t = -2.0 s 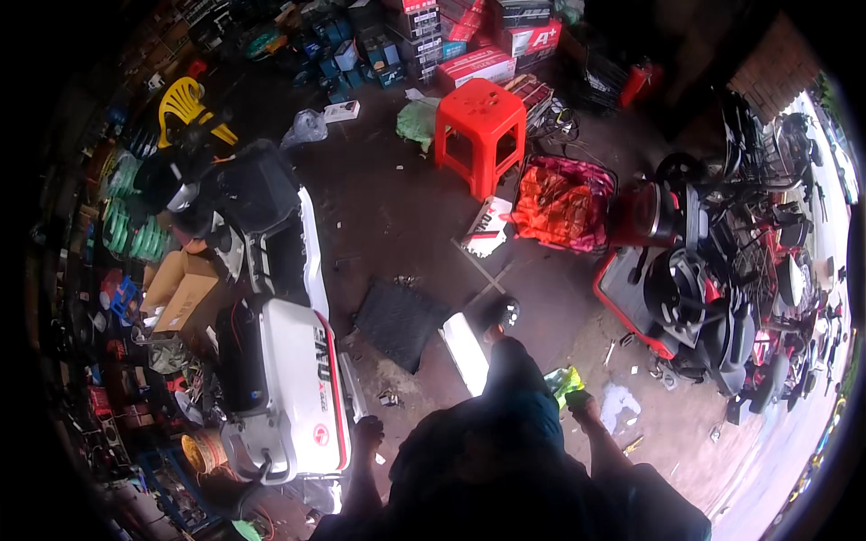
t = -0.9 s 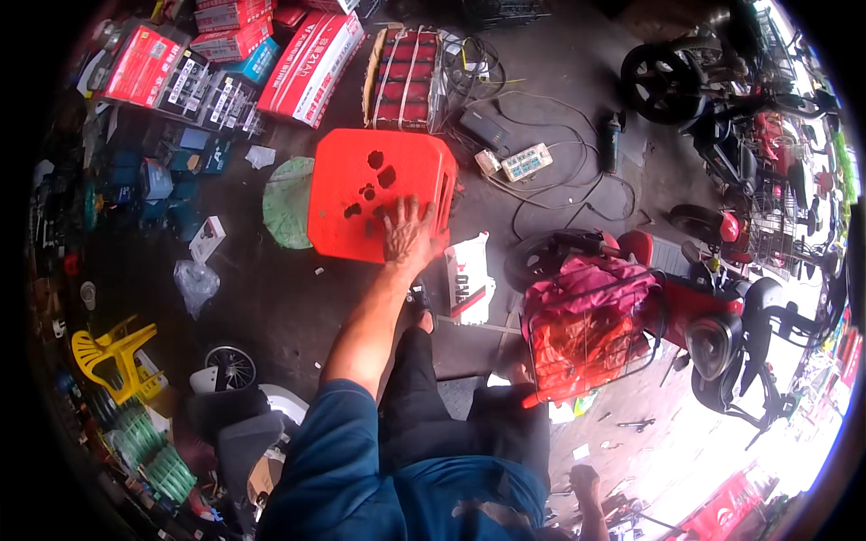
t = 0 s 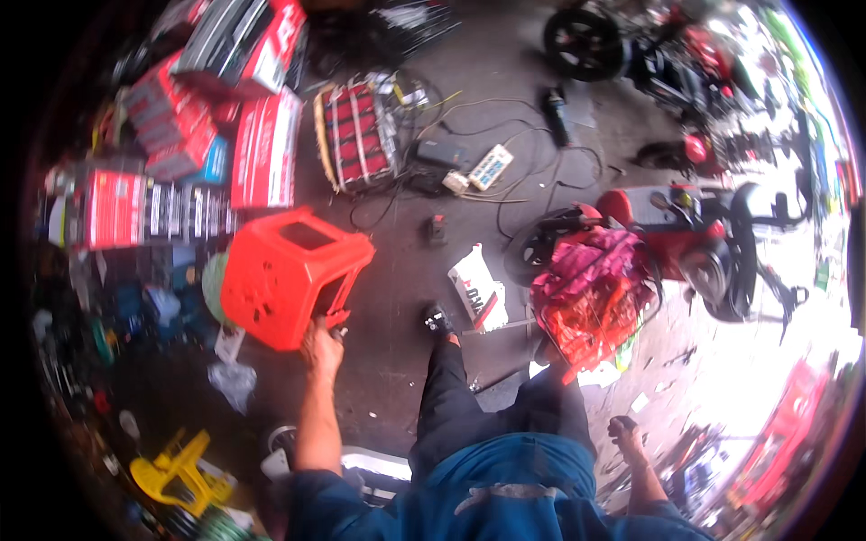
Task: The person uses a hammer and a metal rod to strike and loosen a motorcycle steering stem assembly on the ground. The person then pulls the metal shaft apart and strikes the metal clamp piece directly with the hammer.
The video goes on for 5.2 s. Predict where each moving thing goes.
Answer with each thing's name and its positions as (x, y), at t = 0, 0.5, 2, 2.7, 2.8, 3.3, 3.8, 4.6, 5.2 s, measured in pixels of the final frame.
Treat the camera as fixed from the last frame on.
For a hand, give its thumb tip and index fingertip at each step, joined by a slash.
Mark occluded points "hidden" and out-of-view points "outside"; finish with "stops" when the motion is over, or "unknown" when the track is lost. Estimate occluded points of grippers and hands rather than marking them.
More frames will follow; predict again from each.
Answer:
red plastic stool: (291, 277) (307, 277) hidden hidden hidden hidden hidden (447, 486) (447, 486)
left hand: (335, 332)/(324, 321) (351, 344)/(344, 328) (587, 347)/(593, 328) (650, 342)/(652, 331) (662, 343)/(662, 333) (685, 375)/(684, 367) (686, 392)/(684, 387) (693, 437)/(693, 438) (624, 521)/(622, 521)
right hand: (614, 419)/(612, 419) (541, 453)/(537, 452) (516, 472)/(508, 467) (504, 448)/(496, 444) (513, 454)/(507, 451) (588, 471)/(579, 467) (596, 482)/(584, 479) (596, 500)/(595, 495) (569, 520)/(568, 516)

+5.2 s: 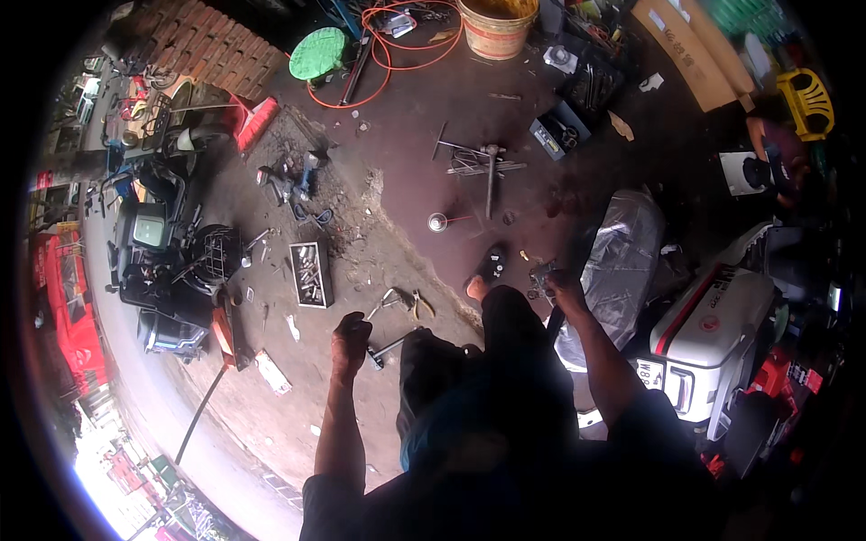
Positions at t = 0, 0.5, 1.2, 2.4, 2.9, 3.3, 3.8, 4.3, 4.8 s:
steel hammer: (490, 177) (492, 179) (417, 135) (271, 261) (262, 412) (284, 486) (380, 533) outside outside
flat metal rod: (484, 168) (484, 168) (484, 168) (451, 181) (340, 406) (340, 472) (377, 402) (386, 446) (398, 492)
left hand: (369, 326)/(365, 315) (410, 221)/(412, 212) (427, 154)/(430, 155) (286, 277)/(291, 277) (298, 421)/(300, 412) (320, 481)/(323, 478) (414, 525)/(416, 530) outside outside
right hand: (546, 278)/(545, 277) (491, 218)/(507, 214) (455, 204)/(455, 199) (477, 211)/(485, 217) (375, 404)/(385, 393) (364, 470)/(366, 462) (393, 396)/(400, 385) (396, 446)/(395, 432) (406, 491)/(411, 481)

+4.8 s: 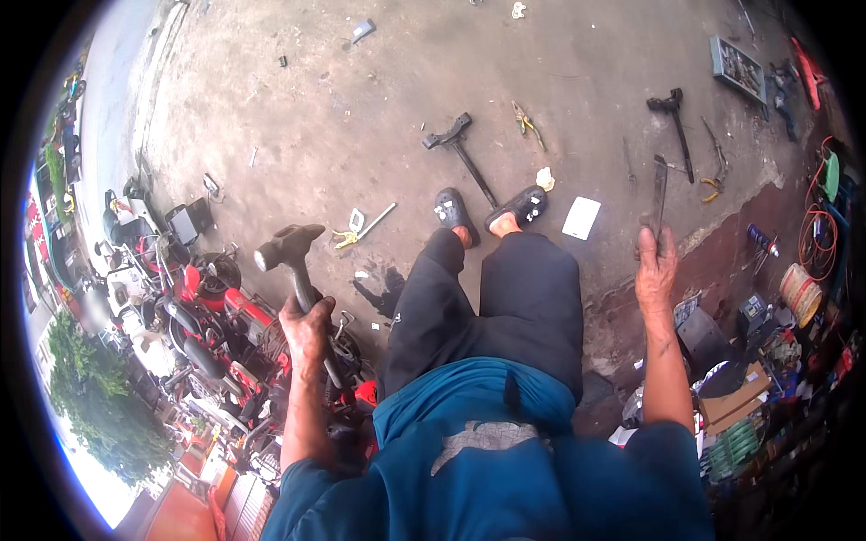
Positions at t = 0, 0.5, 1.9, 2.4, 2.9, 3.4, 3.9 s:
steel hammer: (306, 293) (293, 193) (325, 138) (347, 147) (335, 137) (334, 145) (309, 143)
flat metal rod: (658, 216) (510, 174) (400, 133) (409, 135) (403, 133) (400, 137) (396, 138)
left hand: (330, 300)/(322, 301) (313, 192)/(306, 191) (327, 138)/(331, 136) (360, 151)/(356, 148) (331, 125)/(339, 134) (331, 136)/(339, 149) (298, 129)/(311, 144)
right hand: (647, 228)/(644, 226) (491, 174)/(507, 176) (395, 137)/(404, 134) (404, 135)/(412, 134) (400, 135)/(409, 133) (399, 142)/(407, 140) (394, 145)/(402, 142)

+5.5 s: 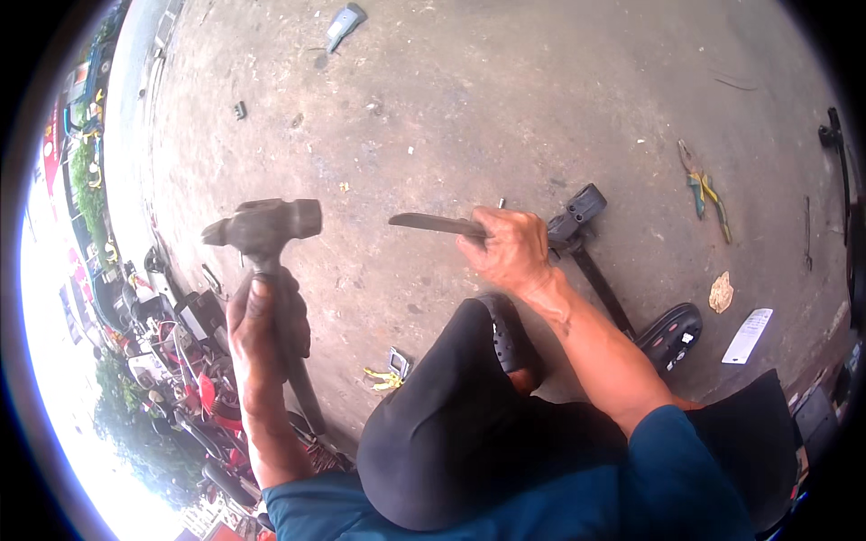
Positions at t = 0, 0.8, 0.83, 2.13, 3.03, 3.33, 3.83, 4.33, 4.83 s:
steel hammer: (277, 304) (233, 282) (223, 280) (294, 254) (410, 220) (410, 220) (410, 220) (406, 199) (389, 248)
flat metal rod: (467, 227) (454, 209) (455, 209) (480, 191) (662, 220) (760, 218) (669, 244) (505, 244) (504, 207)
black steering stem with clamp: (582, 254) (582, 254) (582, 254) (582, 254) (583, 260) (637, 258) (621, 232) stops
left hand: (238, 271)/(281, 290) (211, 238)/(248, 253) (191, 239)/(230, 251) (282, 196)/(304, 225) (593, 208)/(576, 175) (628, 219)/(621, 171) (465, 237)/(452, 209) (411, 209)/(398, 199) (407, 229)/(402, 228)
right hand: (456, 238)/(472, 230) (446, 219)/(464, 217) (446, 219)/(465, 217) (469, 199)/(491, 205) (646, 217)/(645, 228) (747, 188)/(740, 197) (634, 230)/(650, 218) (480, 254)/(500, 239) (483, 218)/(492, 197)

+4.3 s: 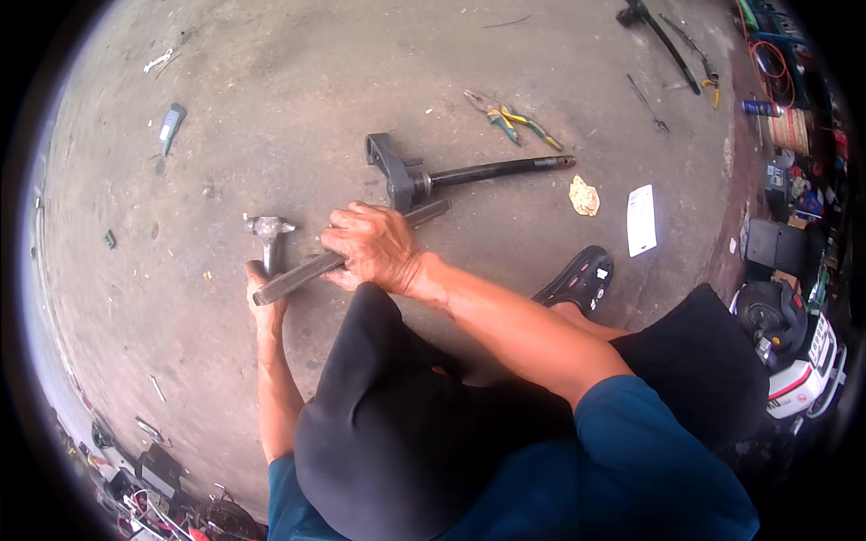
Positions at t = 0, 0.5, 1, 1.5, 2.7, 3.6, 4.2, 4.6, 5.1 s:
steel hammer: (272, 264) (263, 302) (229, 355) (154, 415) (172, 378) (234, 346) (210, 364) (190, 363) (256, 332)
flat metal rod: (349, 252) (338, 222) (327, 227) (312, 223) (333, 222) (348, 218) (353, 216) (355, 214) (365, 214)
left hand: (281, 272)/(267, 269) (272, 281)/(271, 285) (211, 355)/(229, 325) (114, 413)/(130, 379) (125, 354)/(157, 345) (198, 312)/(231, 319) (174, 339)/(210, 333) (157, 338)/(191, 331) (238, 292)/(271, 314)
right hand: (333, 271)/(341, 248) (327, 241)/(323, 217) (326, 239)/(318, 221) (309, 231)/(307, 214) (329, 233)/(325, 218) (342, 232)/(336, 215) (343, 232)/(340, 215) (341, 226)/(337, 209) (351, 231)/(348, 215)

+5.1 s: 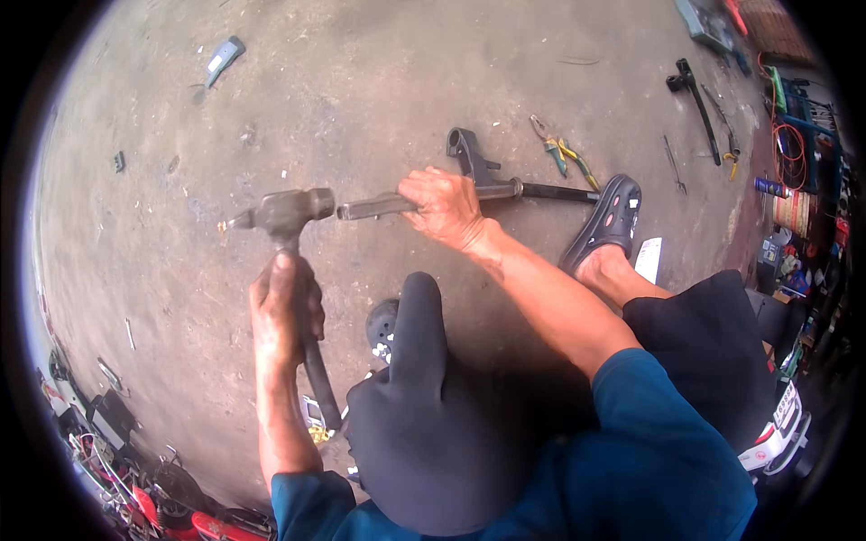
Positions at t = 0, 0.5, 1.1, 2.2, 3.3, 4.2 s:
steel hammer: (298, 298) (218, 307) (263, 275) (245, 287) (340, 264) (224, 277)
flat metal rod: (422, 200) (433, 194) (432, 190) (456, 191) (451, 204) (465, 177)
left hand: (281, 248)/(306, 280) (183, 261)/(223, 277) (230, 223)/(265, 240) (196, 252)/(243, 260) (313, 226)/(336, 263) (171, 235)/(222, 238)
right hand: (402, 213)/(405, 196) (414, 209)/(420, 193) (411, 201)/(419, 183) (437, 211)/(445, 195) (436, 208)/(443, 197) (446, 176)/(455, 169)

